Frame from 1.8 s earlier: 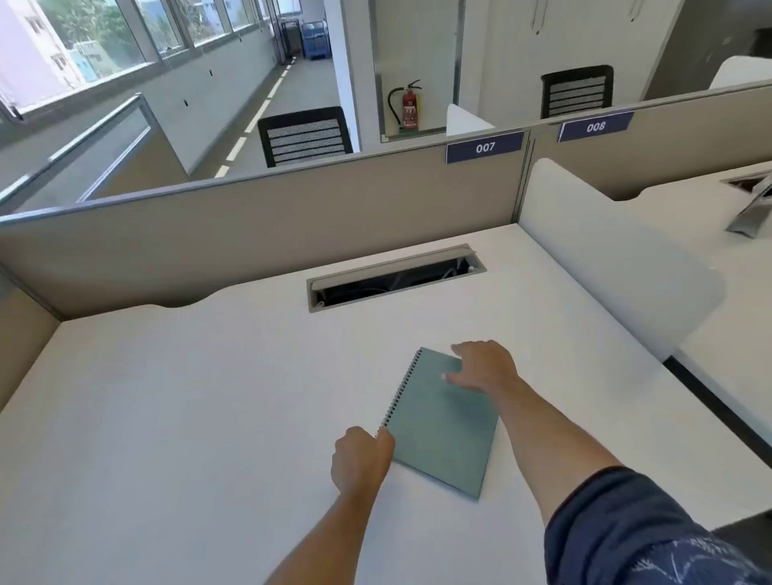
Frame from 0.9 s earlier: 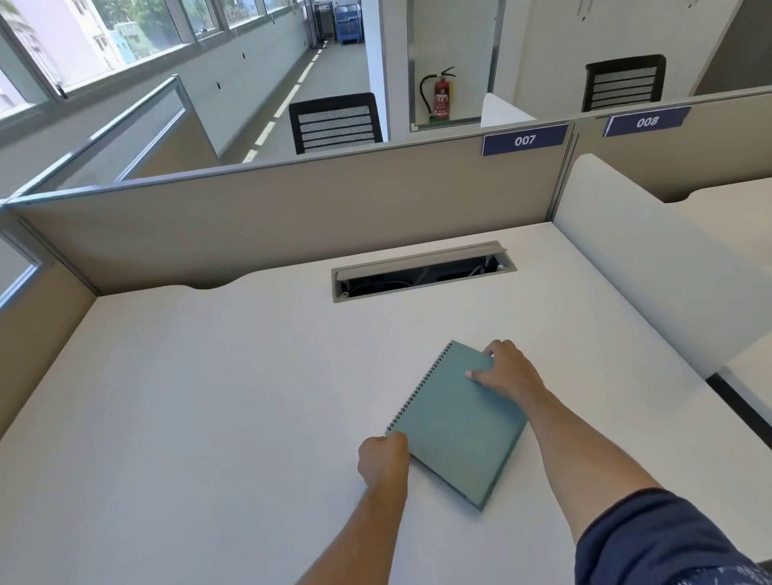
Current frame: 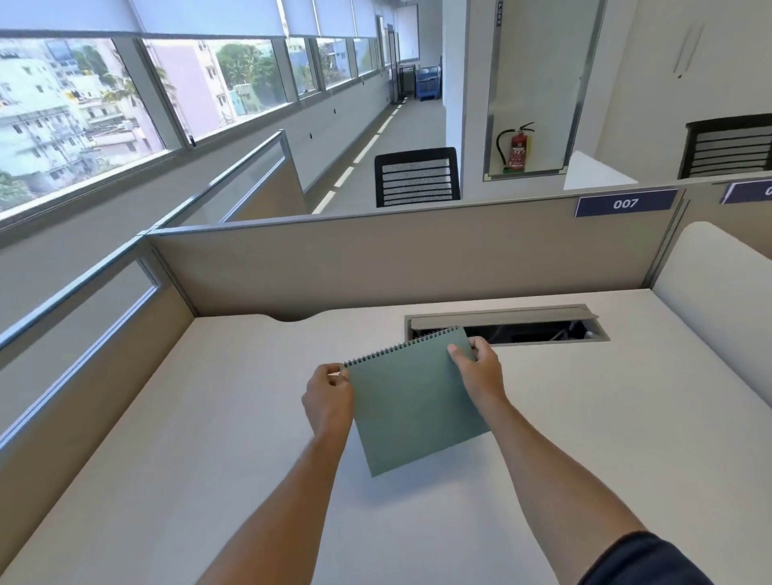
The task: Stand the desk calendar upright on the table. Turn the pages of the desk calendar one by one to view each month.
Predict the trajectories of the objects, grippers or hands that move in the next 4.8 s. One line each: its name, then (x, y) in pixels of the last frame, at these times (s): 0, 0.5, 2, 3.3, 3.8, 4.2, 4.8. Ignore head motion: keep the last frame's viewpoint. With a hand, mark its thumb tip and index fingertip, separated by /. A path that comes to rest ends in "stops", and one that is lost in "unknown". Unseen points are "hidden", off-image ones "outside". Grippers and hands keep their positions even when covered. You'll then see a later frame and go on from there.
spiral-bound desk calendar: (413, 400) (352, 350) (337, 365) (329, 349) (342, 347) stops
left hand: (340, 373)/(344, 370) (288, 340)/(293, 335) (316, 336)/(323, 331) (302, 327)/(271, 344) (298, 315)/(290, 325) (298, 319)/(293, 328) (285, 332)/(292, 345)
right hand: (451, 348)/(457, 353) (384, 315)/(401, 326) (344, 363)/(340, 341) (364, 326)/(370, 325) (373, 321)/(383, 316) (377, 334)/(387, 329) (374, 350)/(391, 327)

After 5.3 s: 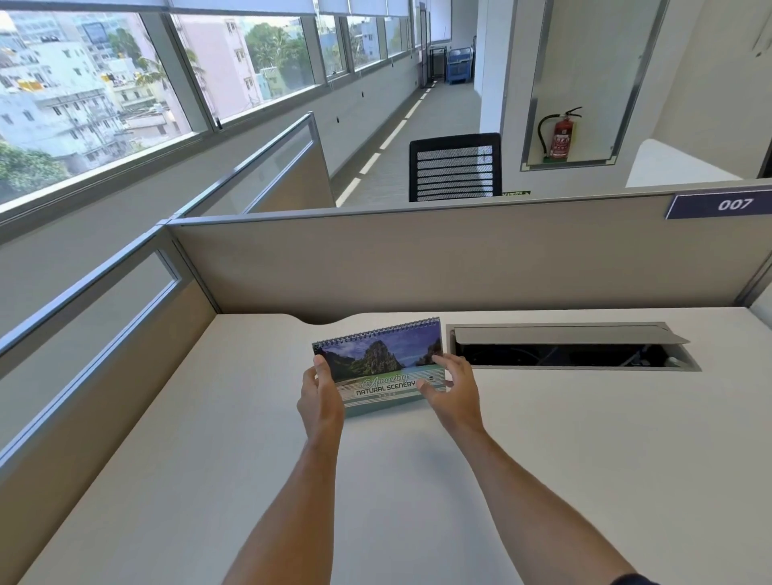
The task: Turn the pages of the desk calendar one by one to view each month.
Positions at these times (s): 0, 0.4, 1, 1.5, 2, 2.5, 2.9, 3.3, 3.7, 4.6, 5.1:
left hand: (312, 359)/(329, 367) (304, 361)/(322, 368) (286, 372)/(328, 377) (290, 369)/(329, 376) (296, 367)/(329, 376) (305, 365)/(335, 372) (308, 366)/(336, 371) (309, 366)/(337, 370) (305, 365)/(338, 372) (288, 370)/(327, 380) (295, 369)/(329, 379)
right hand: (418, 384)/(432, 359) (440, 384)/(438, 392) (446, 333)/(431, 341) (440, 304)/(414, 308) (448, 325)/(442, 321) (443, 368)/(434, 351) (443, 373)/(446, 353) (436, 378)/(436, 367) (440, 378)/(437, 384) (444, 317)/(423, 311) (457, 357)/(443, 369)

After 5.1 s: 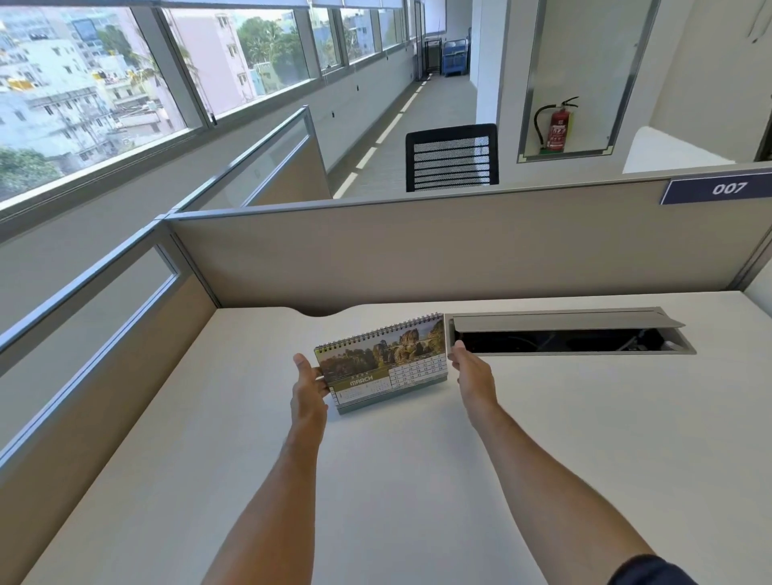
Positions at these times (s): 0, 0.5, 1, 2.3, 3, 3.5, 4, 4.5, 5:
right hand: (456, 344)/(443, 356) (455, 350)/(444, 354) (452, 369)/(444, 374) (460, 317)/(451, 313) (435, 369)/(442, 351) (442, 370)/(446, 371) (472, 296)/(402, 311) (455, 345)/(451, 339) (439, 372)/(443, 357)

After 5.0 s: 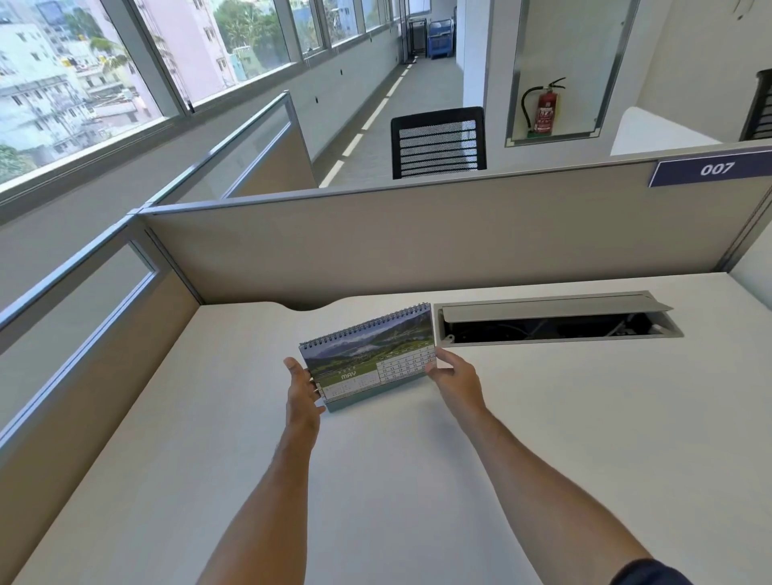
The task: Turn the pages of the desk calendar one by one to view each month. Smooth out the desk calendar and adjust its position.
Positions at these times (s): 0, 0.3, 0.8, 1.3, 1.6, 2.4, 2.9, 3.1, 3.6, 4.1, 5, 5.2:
left hand: (288, 361)/(321, 364) (287, 362)/(326, 364) (278, 363)/(330, 362) (285, 363)/(326, 368) (290, 358)/(326, 364) (340, 380)/(314, 335) (337, 376)/(305, 340) (323, 366)/(309, 359) (324, 353)/(314, 352) (326, 334)/(315, 338) (328, 347)/(300, 322) (338, 358)/(314, 313)
right hand: (428, 364)/(432, 349) (442, 353)/(434, 373) (467, 307)/(407, 319) (417, 295)/(412, 293) (435, 325)/(440, 319) (439, 337)/(412, 295) (424, 338)/(424, 294) (428, 337)/(433, 311) (412, 336)/(427, 312) (415, 328)/(430, 314) (434, 324)/(444, 294) (432, 331)/(422, 289)

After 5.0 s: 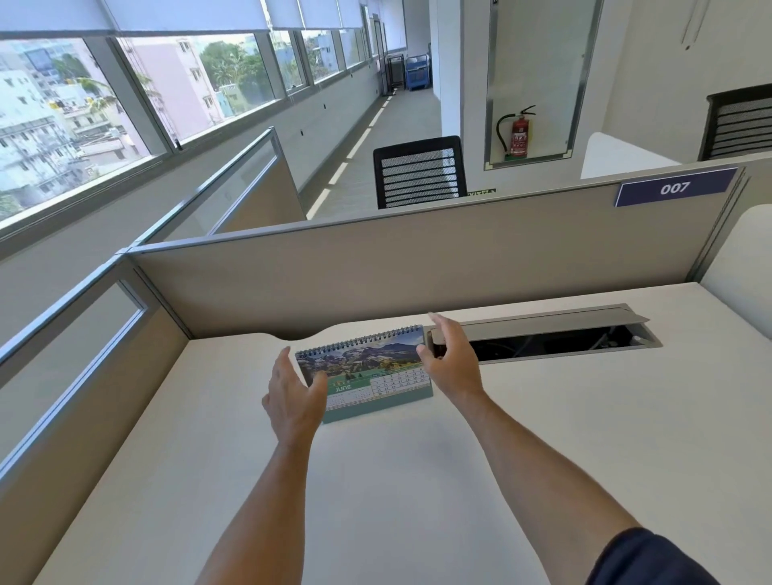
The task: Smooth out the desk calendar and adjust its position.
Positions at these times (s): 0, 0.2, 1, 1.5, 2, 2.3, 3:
left hand: (318, 377)/(290, 353) (329, 387)/(303, 343) (312, 372)/(293, 360) (294, 345)/(314, 375) (295, 348)/(313, 370) (296, 352)/(314, 374) (321, 389)/(308, 349)
right hand: (421, 348)/(430, 319) (420, 355)/(408, 315) (417, 352)/(423, 336) (422, 316)/(426, 350) (421, 324)/(432, 352) (420, 325)/(427, 352) (407, 358)/(408, 328)

